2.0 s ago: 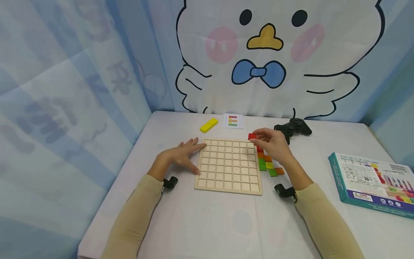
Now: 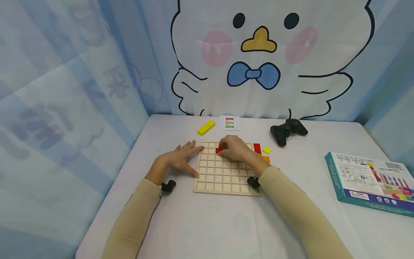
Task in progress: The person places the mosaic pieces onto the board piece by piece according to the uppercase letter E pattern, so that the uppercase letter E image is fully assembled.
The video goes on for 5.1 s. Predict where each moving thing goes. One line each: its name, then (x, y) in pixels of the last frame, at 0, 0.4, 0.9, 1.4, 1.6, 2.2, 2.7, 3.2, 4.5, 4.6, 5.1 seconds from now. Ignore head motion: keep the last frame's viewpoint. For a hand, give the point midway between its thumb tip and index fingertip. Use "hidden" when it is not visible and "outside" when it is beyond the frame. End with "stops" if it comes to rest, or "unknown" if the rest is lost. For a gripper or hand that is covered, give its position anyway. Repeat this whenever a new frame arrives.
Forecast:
red square tile: (257, 145) (257, 145) (257, 145) (257, 145) (257, 145) (257, 145) (257, 145) (257, 145) (253, 136) (251, 136) (238, 140)
right hand: (219, 151) (221, 147) (236, 142) (252, 139) (258, 138) (268, 144) (267, 147) (258, 143) (255, 135) (253, 135) (241, 141)

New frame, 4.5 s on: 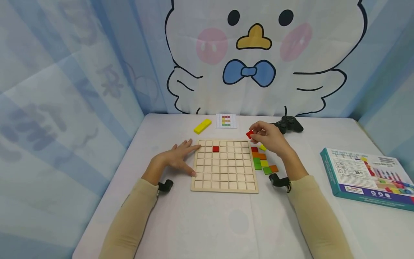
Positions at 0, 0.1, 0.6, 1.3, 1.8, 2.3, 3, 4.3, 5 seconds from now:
red square tile: (250, 134) (248, 134) (235, 138) (226, 145) (223, 147) stops
right hand: (251, 133) (249, 133) (237, 139) (227, 146) (224, 148) (225, 149) (228, 142) (253, 142) (254, 147)

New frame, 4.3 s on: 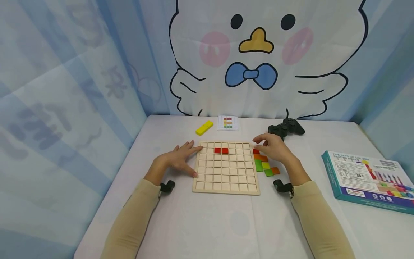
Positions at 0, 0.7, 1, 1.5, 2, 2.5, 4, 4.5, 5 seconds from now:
red square tile: (256, 151) (256, 151) (256, 151) (256, 150) (247, 142) (238, 143) (233, 150) stops
right hand: (255, 144) (255, 149) (255, 150) (255, 148) (248, 143) (239, 143) (234, 151) (238, 147) (245, 143)

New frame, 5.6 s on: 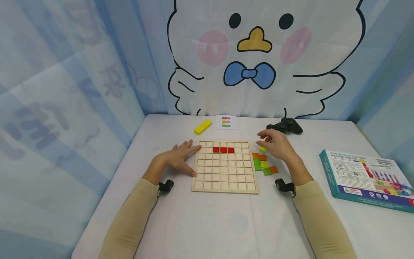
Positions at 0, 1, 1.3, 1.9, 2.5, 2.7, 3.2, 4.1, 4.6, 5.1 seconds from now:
yellow square tile: (263, 150) (262, 149) (262, 149) (264, 146) (252, 141) (246, 141) (232, 145) (218, 152) (216, 154) (216, 156)
right hand: (258, 139) (261, 147) (262, 148) (263, 146) (253, 140) (248, 142) (234, 146) (219, 153) stops

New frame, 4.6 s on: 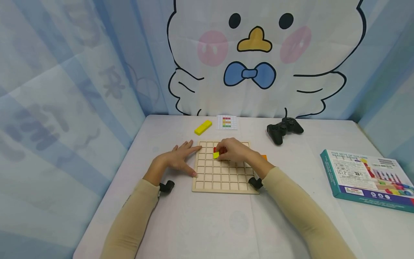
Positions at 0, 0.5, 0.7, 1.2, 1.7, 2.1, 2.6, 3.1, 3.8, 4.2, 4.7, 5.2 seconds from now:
orange square tile: (256, 156) (256, 156) (256, 156) (256, 156) (256, 156) (256, 156) (256, 156) (256, 156) (255, 155) (256, 154) (255, 151) (248, 145)
right hand: (217, 156) (218, 156) (219, 151) (230, 145) (238, 143) (247, 143) (255, 150) (256, 154) (255, 154) (255, 153) (255, 151) (249, 144)

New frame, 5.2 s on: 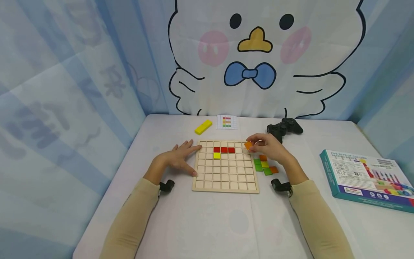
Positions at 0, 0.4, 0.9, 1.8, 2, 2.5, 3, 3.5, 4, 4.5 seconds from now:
orange square tile: (248, 145) (236, 145) (224, 146) (218, 161) stops
right hand: (249, 144) (238, 145) (225, 146) (219, 160) (219, 161) (218, 162) (219, 155) (231, 151) (250, 146) (260, 150)

